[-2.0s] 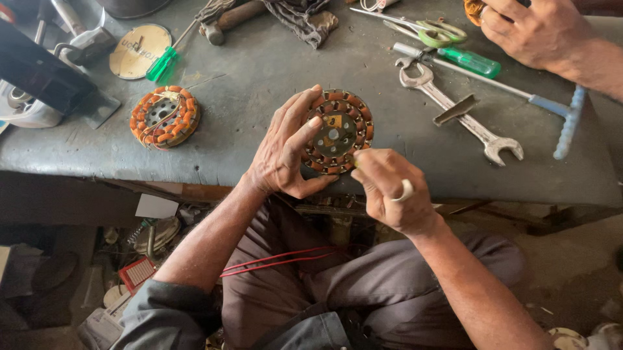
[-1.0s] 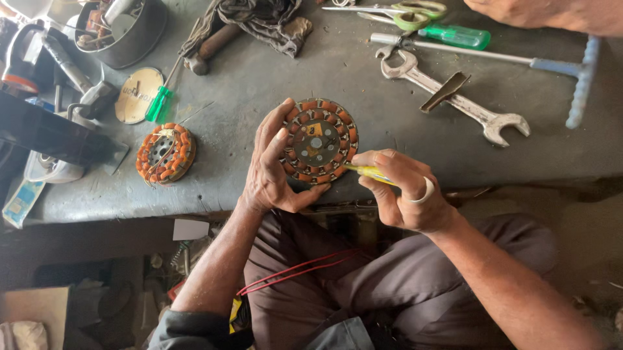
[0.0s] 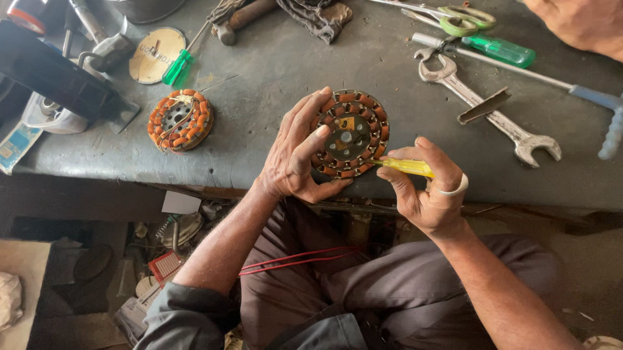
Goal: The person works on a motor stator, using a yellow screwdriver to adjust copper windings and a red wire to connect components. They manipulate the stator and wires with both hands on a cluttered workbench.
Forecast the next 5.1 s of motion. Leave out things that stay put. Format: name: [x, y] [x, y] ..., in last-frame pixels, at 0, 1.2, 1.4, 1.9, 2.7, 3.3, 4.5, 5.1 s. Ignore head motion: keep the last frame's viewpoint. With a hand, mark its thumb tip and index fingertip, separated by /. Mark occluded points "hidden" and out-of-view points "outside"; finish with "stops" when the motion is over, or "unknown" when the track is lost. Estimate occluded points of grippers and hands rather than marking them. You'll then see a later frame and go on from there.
copper-wound stator with green rim: [347, 135] [347, 136] [348, 136] [355, 133] [361, 133] [352, 75] [362, 63] [364, 65]
yellow screwdriver: [402, 165] [391, 173] [385, 176] [435, 162] [496, 126] [499, 100] [366, 5] [360, 8]
left hand: [352, 177]/[324, 126] [351, 176]/[326, 125] [352, 175]/[328, 124] [355, 174]/[335, 121] [359, 176]/[366, 150] [347, 26]/[356, 33] [343, 15]/[365, 21] [346, 17]/[367, 25]
right hand: [381, 172]/[419, 140] [372, 179]/[401, 152] [367, 181]/[392, 167] [420, 161]/[462, 142] [481, 123]/[546, 99] [491, 96]/[561, 61] [364, 15]/outside [358, 18]/outside

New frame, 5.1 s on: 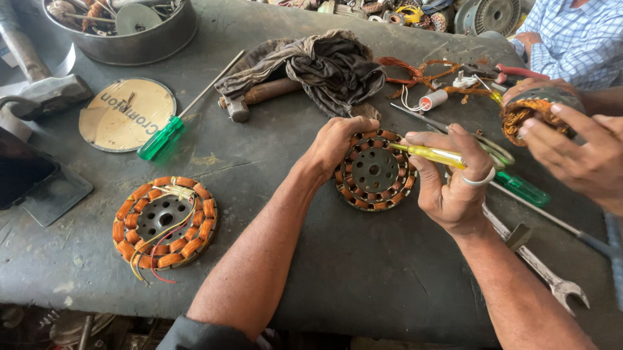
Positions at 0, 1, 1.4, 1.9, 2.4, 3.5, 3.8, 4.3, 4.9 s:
copper-wound stator with green rim: [374, 170] [373, 169] [372, 170] [372, 168] [376, 170] [375, 177] [375, 177] [379, 182] [387, 186]
yellow screwdriver: [428, 154] [443, 143] [442, 141] [447, 139] [444, 138] hidden hidden hidden [426, 225]
left hand: [367, 122]/[380, 130] [366, 118]/[380, 133] [377, 136]/[379, 142] [382, 139]/[382, 138] [391, 154]/[388, 139] [372, 132]/[376, 146] [372, 131]/[374, 145] [383, 138]/[373, 154] [393, 168]/[392, 152]
right hand: [414, 154]/[453, 125] [435, 146]/[467, 131] [433, 143]/[467, 128] [439, 142]/[469, 126] [446, 141]/[468, 117] [401, 164]/[405, 162] [397, 170]/[402, 169] [401, 165]/[409, 164] [420, 160]/[427, 158]

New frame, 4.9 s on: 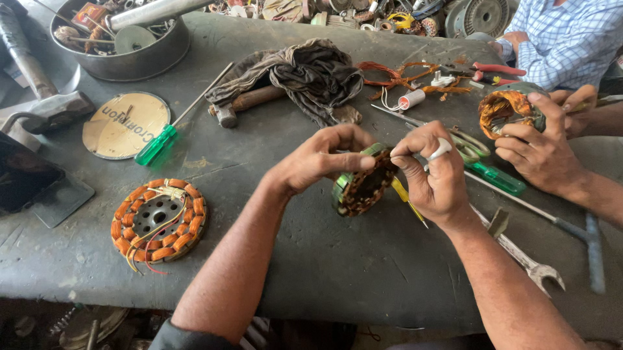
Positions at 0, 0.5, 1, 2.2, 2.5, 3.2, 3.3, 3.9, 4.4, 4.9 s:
copper-wound stator with green rim: [366, 181] [378, 189] [382, 192] [396, 181] [382, 180] [382, 183] [383, 182] [384, 180] [390, 180] [394, 176]
left hand: [370, 164]/[371, 151] [379, 205]/[368, 145] [379, 160]/[385, 150] [373, 151]/[384, 146] [366, 147]/[378, 140] [366, 151]/[378, 141] [368, 149]/[381, 140] [375, 166]/[371, 146] [382, 174]/[378, 165] [379, 172]/[375, 165]
right hand: [393, 155]/[400, 153] [410, 150]/[410, 146] [412, 146]/[409, 142] [419, 141]/[420, 128] [403, 170]/[403, 159] [389, 165]/[394, 159] [389, 165]/[394, 158] [395, 167]/[397, 161] [396, 163]/[400, 157] [415, 158]/[414, 135]

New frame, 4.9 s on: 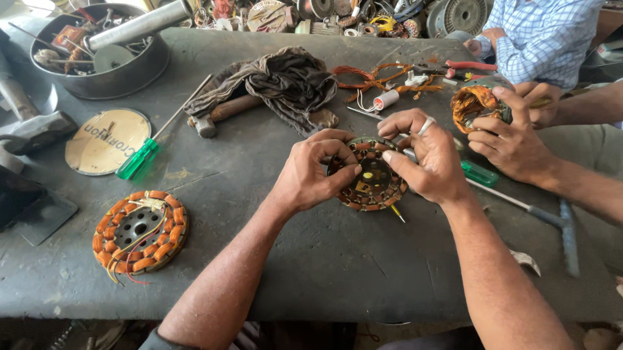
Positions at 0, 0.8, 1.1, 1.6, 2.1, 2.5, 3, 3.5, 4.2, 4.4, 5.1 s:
copper-wound stator with green rim: [369, 174] [367, 174] [365, 173] [366, 174] [366, 175] [366, 177] [366, 179] [379, 203] [386, 248] stops
left hand: [354, 171]/[350, 165] [348, 172]/[342, 172] [349, 169]/[343, 171] [350, 177]/[340, 149] [352, 178]/[349, 139] [356, 176]/[347, 142] [359, 173]/[349, 144] [370, 218]/[367, 188] [366, 286]/[367, 292] [371, 285]/[368, 289] [379, 278]/[350, 288]
right hand: [387, 155]/[384, 133] [375, 166]/[376, 145] [373, 167]/[372, 146] [376, 168]/[376, 145] [366, 170]/[373, 146] [368, 172]/[373, 148] [374, 170]/[375, 149] [429, 165]/[418, 143] [401, 254]/[383, 246] [400, 263]/[377, 251] [398, 244]/[380, 231]

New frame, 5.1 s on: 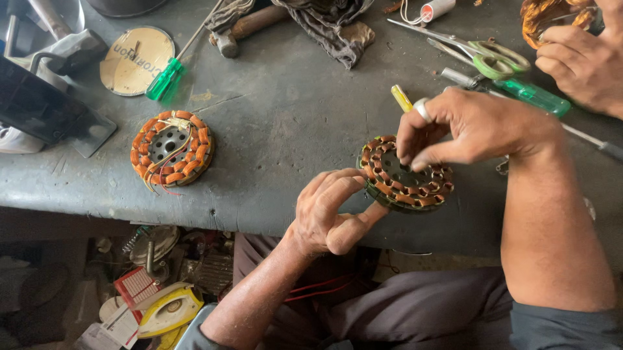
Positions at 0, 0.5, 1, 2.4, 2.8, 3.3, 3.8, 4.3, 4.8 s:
copper-wound stator with green rim: [405, 173] [405, 172] [403, 171] [403, 186] [392, 206] [394, 219] [397, 223] [379, 221] [372, 205]
left hand: [392, 201]/[359, 209] [390, 198]/[368, 217] [387, 196]/[355, 216] [383, 213]/[377, 224] [385, 235]/[377, 246] [379, 245]/[379, 177] [378, 247]/[421, 162] [402, 245]/[367, 179] [398, 245]/[389, 161]
right hand: [416, 168]/[398, 155] [415, 133]/[411, 124] [414, 151]/[400, 146] [405, 195]/[385, 179] [403, 212]/[386, 186] [405, 232]/[398, 225] [410, 241]/[402, 258] [423, 234]/[423, 254] [419, 224]/[428, 239]

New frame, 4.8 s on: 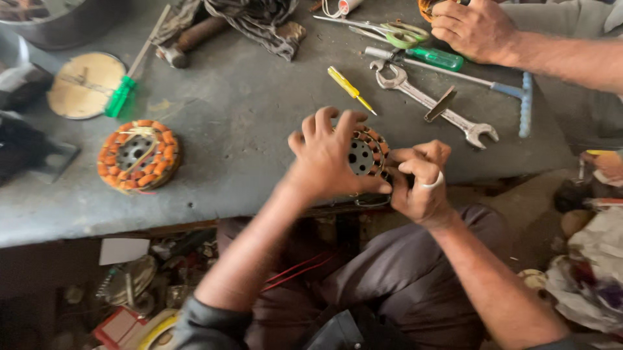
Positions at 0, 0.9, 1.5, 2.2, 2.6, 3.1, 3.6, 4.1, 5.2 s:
copper-wound stator with green rim: [354, 156] [362, 168] [363, 170] [370, 171] [365, 168] [368, 167] [363, 166] [363, 165] [358, 164]
left hand: [382, 188]/[360, 115] [384, 160]/[389, 155] [382, 159]/[386, 153] [384, 165]/[385, 153] [381, 164]/[385, 151] [378, 164]/[384, 154] [378, 160]/[382, 153] [374, 158]/[381, 152] [374, 155]/[383, 152]
right hand: [395, 163]/[406, 164] [407, 166]/[418, 165] [411, 167]/[417, 153] [408, 171]/[403, 159] [393, 164]/[395, 156] [400, 160]/[404, 158] [404, 160]/[390, 155] [403, 163]/[398, 152] [389, 164]/[383, 156]

